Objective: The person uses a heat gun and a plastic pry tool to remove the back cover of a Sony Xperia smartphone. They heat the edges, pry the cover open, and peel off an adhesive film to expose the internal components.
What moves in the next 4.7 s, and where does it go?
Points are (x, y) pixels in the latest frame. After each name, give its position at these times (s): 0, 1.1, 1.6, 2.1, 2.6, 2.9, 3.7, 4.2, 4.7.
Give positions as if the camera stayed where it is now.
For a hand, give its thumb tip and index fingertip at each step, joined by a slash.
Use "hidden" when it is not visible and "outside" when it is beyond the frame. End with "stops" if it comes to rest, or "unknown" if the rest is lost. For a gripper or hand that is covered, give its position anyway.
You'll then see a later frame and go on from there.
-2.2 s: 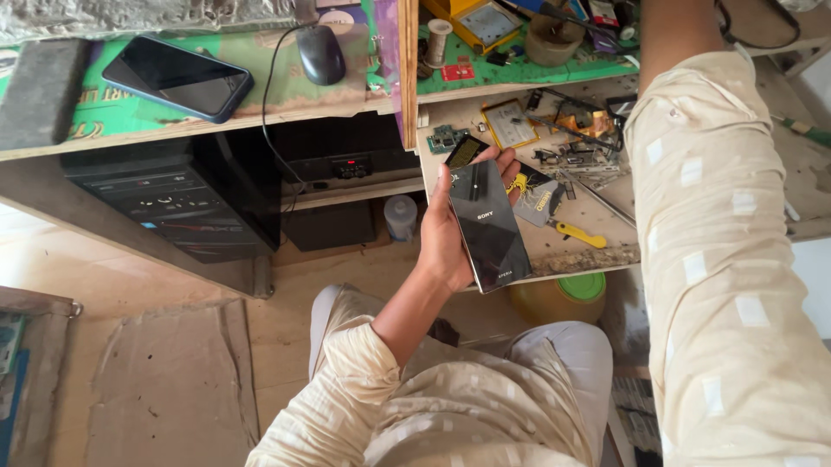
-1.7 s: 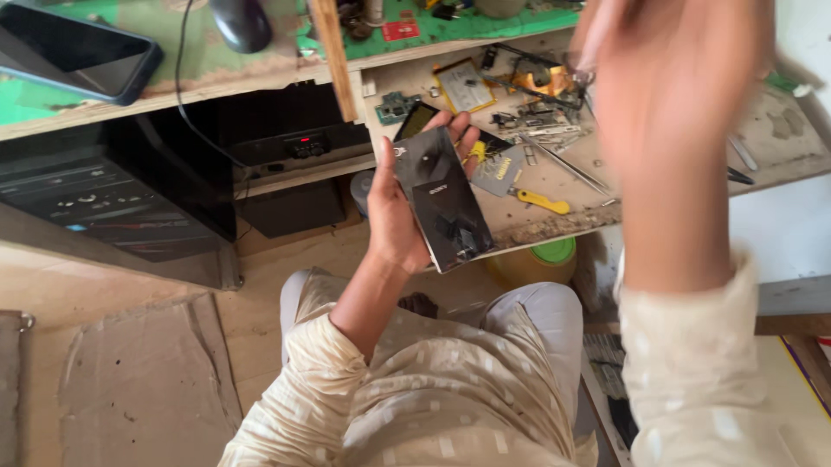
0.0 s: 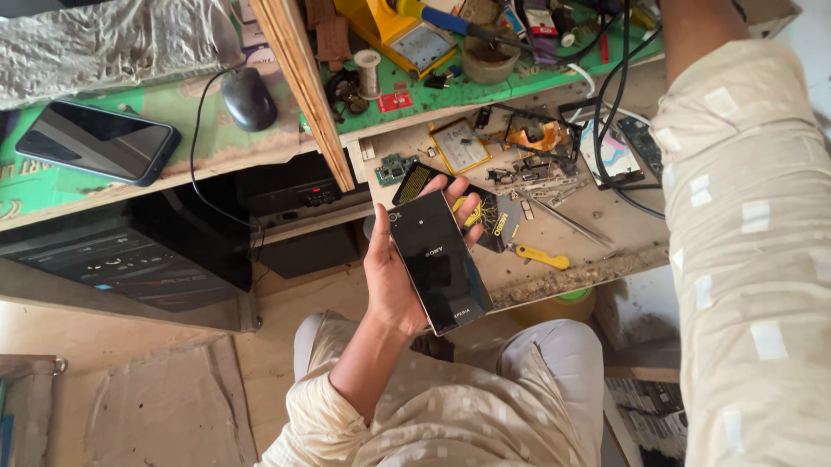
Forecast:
black Sony Xperia smartphone: (438, 262) (438, 261) (437, 261) (433, 258) (435, 258) (436, 258) (465, 294) stops
black plastic sheet with yellow ESD logo: (478, 211) (478, 211) (478, 211) (478, 211) (479, 213) (474, 185) (645, 201) (586, 193) (573, 179)
left hand: (373, 203)/(442, 177) (372, 203)/(442, 176) (371, 204)/(440, 177) (364, 205)/(438, 178) (367, 206)/(443, 180) (375, 206)/(445, 184) (428, 233)/(500, 239) (413, 230)/(503, 250) (413, 231)/(502, 247)

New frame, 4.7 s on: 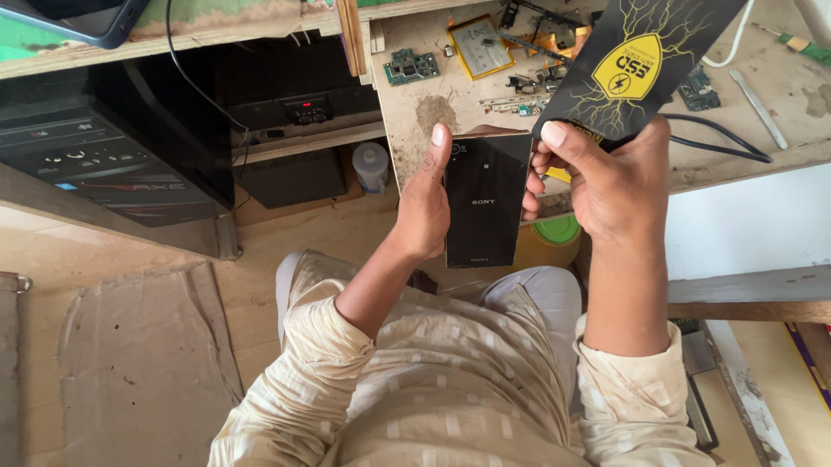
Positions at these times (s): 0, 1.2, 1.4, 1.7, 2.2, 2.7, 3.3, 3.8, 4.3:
black Sony Xperia smartphone: (486, 201) (482, 196) (482, 196) (482, 197) (482, 191) (481, 189) (480, 189) (461, 170) (462, 173)
black plastic sheet with yellow ESD logo: (639, 52) (607, 59) (598, 57) (584, 58) (586, 63) (591, 68) (590, 77) (656, 166) (618, 188)
left hand: (434, 123)/(527, 151) (443, 113)/(520, 146) (444, 111)/(520, 145) (446, 109)/(519, 143) (446, 101)/(524, 144) (442, 100)/(519, 140) (443, 104)/(518, 139) (401, 97)/(486, 107) (404, 105)/(493, 108)
right hand: (551, 125)/(556, 126) (539, 118)/(546, 115) (542, 120)/(548, 111) (539, 119)/(545, 108) (544, 114)/(548, 109) (541, 112)/(547, 114) (538, 117)/(542, 121) (534, 198)/(547, 188) (518, 214)/(543, 207)

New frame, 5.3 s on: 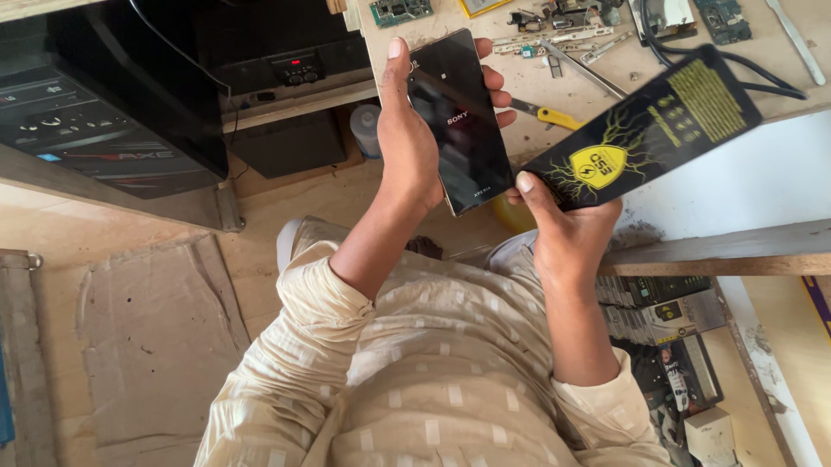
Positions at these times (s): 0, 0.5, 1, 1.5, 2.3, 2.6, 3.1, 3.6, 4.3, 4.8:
black Sony Xperia smartphone: (458, 122) (456, 120) (458, 119) (460, 121) (458, 122) (461, 123) (454, 119) (470, 134) stops
black plastic sheet with yellow ESD logo: (645, 135) (556, 216) (478, 304) (462, 304) (513, 261) (527, 269) (551, 252) (612, 231) (627, 196) (625, 160)
left hand: (391, 46)/(483, 48) (388, 46)/(481, 44) (390, 49)/(480, 44) (389, 48)/(481, 43) (397, 41)/(490, 47) (401, 39)/(495, 53) (392, 38)/(487, 38) (396, 52)/(507, 56) (406, 53)/(500, 67) (407, 58)/(484, 31)
right hand: (525, 171)/(541, 164) (515, 186)/(526, 182) (482, 225)/(483, 206) (474, 221)/(476, 207) (517, 192)/(516, 191) (513, 195)/(520, 192) (515, 220)/(512, 205) (546, 205)/(549, 191) (530, 177)/(565, 165) (544, 179)/(571, 148)

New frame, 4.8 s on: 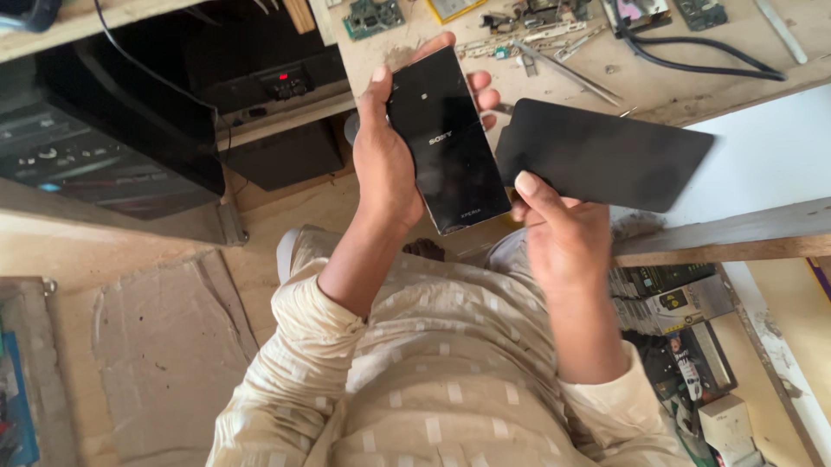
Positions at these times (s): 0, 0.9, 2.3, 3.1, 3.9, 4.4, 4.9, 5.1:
black Sony Xperia smartphone: (445, 140) (458, 153) (453, 152) (428, 140) (400, 150) (412, 157) (365, 139) (340, 140)
black plastic sheet with yellow ESD logo: (601, 156) (608, 127) (610, 154) (598, 190) (565, 195) (563, 205) (613, 231) (659, 137)
black shard of back cover: hidden hidden hidden hidden (455, 260) (491, 238) (509, 257) (547, 157)
left hand: (376, 71)/(450, 39) (401, 82)/(466, 61) (393, 84)/(456, 50) (340, 101)/(397, 39) (294, 161)/(325, 77) (314, 172)/(336, 94) (258, 165)/(275, 73) (237, 171)/(248, 81)
right hand: (523, 179)/(548, 146) (499, 139)/(518, 103) (513, 155)/(551, 130) (518, 185)/(528, 172) (496, 206)/(505, 188) (506, 204)/(499, 205) (510, 218)/(523, 203) (553, 114)/(552, 112)

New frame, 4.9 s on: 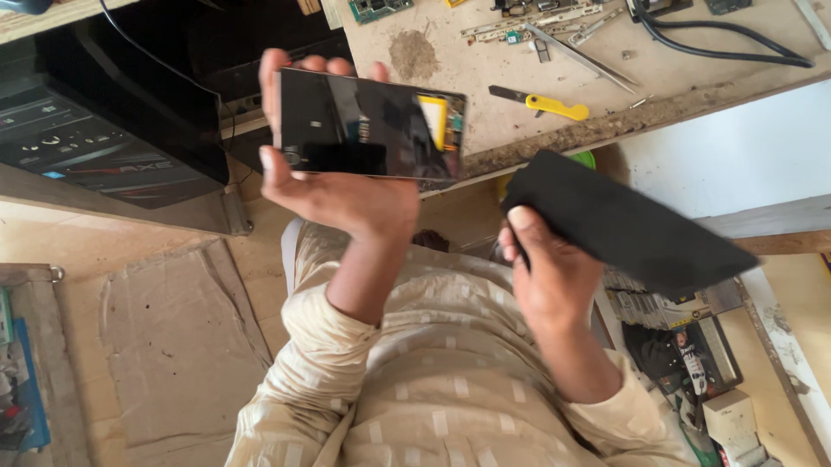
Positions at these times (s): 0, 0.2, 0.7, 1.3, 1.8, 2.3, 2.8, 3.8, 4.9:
black Sony Xperia smartphone: (371, 126) (346, 127) (374, 136) (465, 146) (485, 218) (471, 217) (470, 213) (460, 221) (464, 210)
black plastic sheet with yellow ESD logo: (626, 223) (678, 125) (712, 75) (657, 113) (663, 74) (652, 76) (626, 77) (615, 117) (622, 120)
black shard of back cover: (519, 249) (562, 145) (522, 76) stops
left hand: (262, 152)/(279, 56) (240, 158)/(251, 65) (266, 157)/(287, 72) (304, 156)/(419, 91) (393, 134)/(528, 203) (437, 166)/(527, 197) (433, 173)/(514, 200) (421, 188)/(508, 199) (413, 181)/(505, 188)
right hand: (519, 210)/(533, 194) (567, 101)/(566, 99) (634, 97)/(665, 66) (573, 134)/(597, 102) (566, 147)/(566, 130) (551, 146)/(554, 114) (551, 149)/(546, 121) (541, 153)/(545, 115) (553, 144)/(549, 128)

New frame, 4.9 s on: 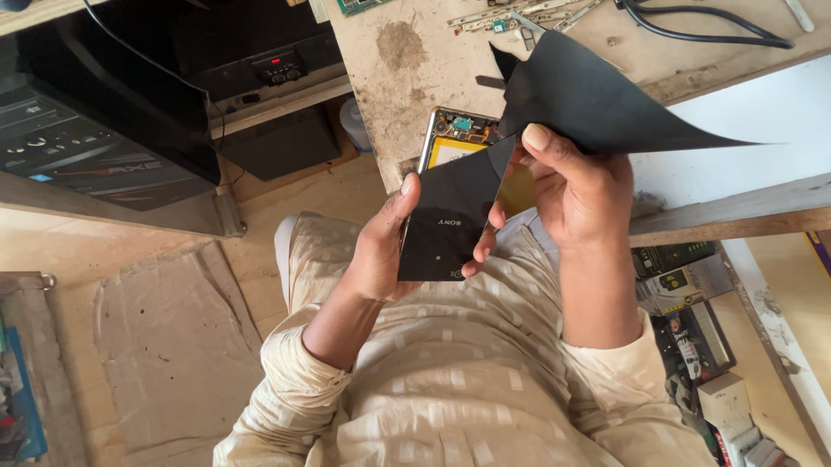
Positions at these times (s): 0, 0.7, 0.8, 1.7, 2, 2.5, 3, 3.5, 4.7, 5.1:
black Sony Xperia smartphone: (454, 197) (464, 193) (463, 189) (462, 176) (463, 170) (468, 174) (468, 177) (476, 177) (478, 178) (482, 170)
black plastic sheet with yellow ESD logo: (608, 104) (608, 117) (605, 117) (610, 104) (609, 117) (620, 133) (611, 145) (634, 136) (625, 159) (616, 136)
left hand: (403, 169)/(495, 175) (409, 162)/(507, 169) (412, 158)/(504, 164) (404, 145)/(500, 164) (402, 143)/(495, 159) (409, 143)/(502, 161) (418, 138)/(508, 156) (428, 137)/(515, 180) (426, 137)/(519, 170) (428, 149)/(518, 156)
right hand: (542, 129)/(537, 115) (544, 139)/(523, 153) (544, 138)/(526, 149) (543, 113)/(530, 156) (536, 127)/(520, 165) (539, 152)/(522, 171) (541, 175)/(526, 165) (545, 178)/(533, 178) (549, 180)/(527, 188) (578, 160)/(564, 149)

